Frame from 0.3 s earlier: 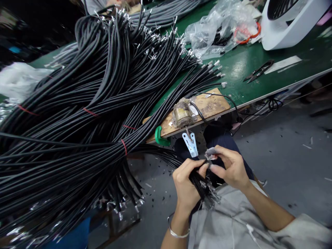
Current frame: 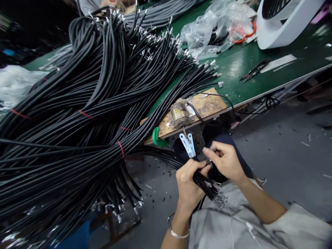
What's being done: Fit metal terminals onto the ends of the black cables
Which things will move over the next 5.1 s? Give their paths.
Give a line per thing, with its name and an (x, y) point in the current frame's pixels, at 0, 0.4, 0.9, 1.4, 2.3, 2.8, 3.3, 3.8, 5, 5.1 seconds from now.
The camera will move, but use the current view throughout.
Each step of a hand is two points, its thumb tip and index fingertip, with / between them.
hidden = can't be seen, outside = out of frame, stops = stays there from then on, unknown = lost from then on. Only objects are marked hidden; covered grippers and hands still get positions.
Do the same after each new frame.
bunch of black cables with stripped ends: (199, 179) (191, 183) (202, 175) (198, 179) (186, 181) (176, 190) (177, 179) (180, 173) (180, 183) (180, 185)
left hand: (208, 166)/(208, 168) (202, 169)/(204, 169) (207, 160)/(209, 162) (204, 164)/(206, 163) (194, 167)/(197, 167) (197, 183)/(199, 183) (192, 169)/(189, 173) (196, 160)/(193, 165) (194, 173)/(192, 177) (194, 178)/(192, 170)
right hand: (206, 146)/(214, 157) (203, 166)/(202, 163) (213, 155)/(214, 165) (205, 156)/(207, 159) (203, 157)/(199, 157) (199, 182)/(203, 189) (181, 137)/(192, 147) (192, 131)/(185, 148) (199, 172)/(197, 177) (197, 180)/(199, 182)

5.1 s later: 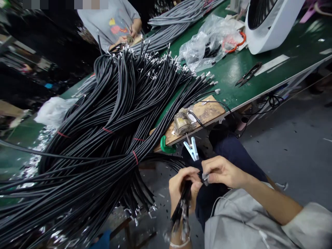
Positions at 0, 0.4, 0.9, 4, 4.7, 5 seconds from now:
bunch of black cables with stripped ends: (187, 187) (188, 187) (199, 181) (197, 182) (192, 188) (187, 190)
left hand: (200, 180)/(198, 173) (197, 173)/(196, 170) (202, 166)/(198, 161) (208, 169)/(205, 169) (197, 171)/(204, 185) (192, 171)/(198, 190)
right hand: (202, 182)/(205, 185) (195, 142)/(196, 154) (192, 140)/(181, 154) (202, 166)/(199, 167) (198, 166)/(202, 167) (201, 170)/(201, 172)

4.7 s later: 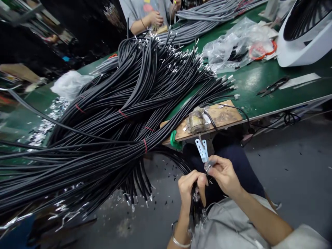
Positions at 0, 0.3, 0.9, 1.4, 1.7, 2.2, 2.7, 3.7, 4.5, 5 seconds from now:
bunch of black cables with stripped ends: (195, 190) (190, 190) (195, 187) (198, 189) (196, 188) (197, 187) (195, 188) (200, 181) (195, 182) (191, 176)
left hand: (203, 173)/(206, 189) (198, 172)/(201, 192) (205, 176)/(209, 182) (213, 179)/(212, 183) (209, 176)/(210, 183) (207, 174)/(208, 182) (206, 173)/(210, 184) (206, 171)/(213, 177) (212, 177)/(210, 180) (205, 169)/(204, 170)
right hand: (205, 169)/(208, 171) (207, 174)/(207, 175) (215, 165)/(211, 163) (216, 174)/(213, 172) (213, 172)/(213, 173) (213, 168)/(209, 169) (215, 165)/(212, 163) (216, 163)/(214, 155) (206, 163)/(213, 173) (202, 137)/(197, 151)

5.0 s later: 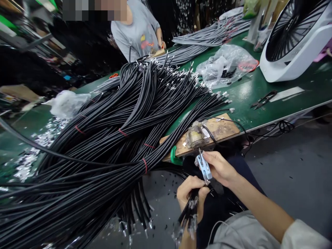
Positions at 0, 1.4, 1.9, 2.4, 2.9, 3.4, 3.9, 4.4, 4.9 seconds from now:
bunch of black cables with stripped ends: (194, 196) (198, 202) (205, 209) (202, 206) (199, 209) (200, 202) (196, 205) (192, 203) (193, 199)
left hand: (208, 187)/(207, 188) (210, 191)/(210, 193) (217, 193)/(218, 196) (211, 190)/(215, 203) (206, 188)/(212, 197) (215, 189)/(216, 194) (213, 195)/(214, 202) (208, 191)/(207, 193) (208, 189)/(208, 191)
right hand: (202, 153)/(198, 167) (211, 182)/(210, 189) (212, 179)/(213, 179) (215, 190)/(214, 190) (210, 184)/(212, 186) (224, 179)/(218, 173) (216, 191)/(217, 199) (205, 155)/(198, 170) (216, 153)/(208, 165)

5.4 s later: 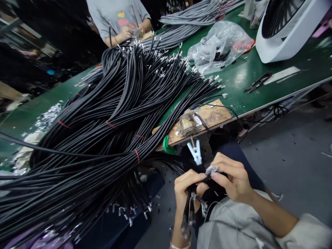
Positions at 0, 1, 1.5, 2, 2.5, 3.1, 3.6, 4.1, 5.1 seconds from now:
bunch of black cables with stripped ends: (191, 191) (196, 187) (194, 188) (195, 188) (191, 190) (194, 187) (194, 186) (190, 185) (186, 184)
left hand: (209, 183)/(210, 177) (207, 173)/(207, 174) (204, 175)/(207, 181) (202, 173)/(205, 179) (199, 173)/(203, 186) (207, 173)/(208, 175) (202, 171)/(206, 178) (204, 176)/(204, 181) (201, 176)/(203, 177)
right hand: (211, 173)/(209, 178) (206, 163)/(211, 172) (207, 170)/(202, 157) (209, 167)/(207, 172) (202, 169)/(207, 160) (217, 164)/(217, 154) (204, 170)/(201, 175) (204, 169)/(211, 179) (213, 149)/(209, 155)

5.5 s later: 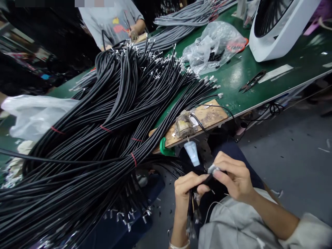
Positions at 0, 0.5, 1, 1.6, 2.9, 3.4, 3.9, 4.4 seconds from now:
bunch of black cables with stripped ends: (193, 192) (190, 189) (191, 189) (190, 186) (191, 186) (191, 186) (198, 190) (192, 187)
left hand: (210, 187)/(210, 177) (199, 174)/(203, 184) (207, 179)/(201, 190) (208, 178)/(203, 183) (208, 181)/(205, 182) (203, 175)/(202, 177) (207, 176)/(210, 178) (199, 171)/(202, 178)
right hand: (213, 173)/(212, 179) (206, 167)/(202, 176) (202, 169)/(205, 174) (201, 165)/(208, 166) (204, 180)/(200, 182) (204, 165)/(202, 169) (207, 156)/(205, 154) (204, 168)/(207, 164)

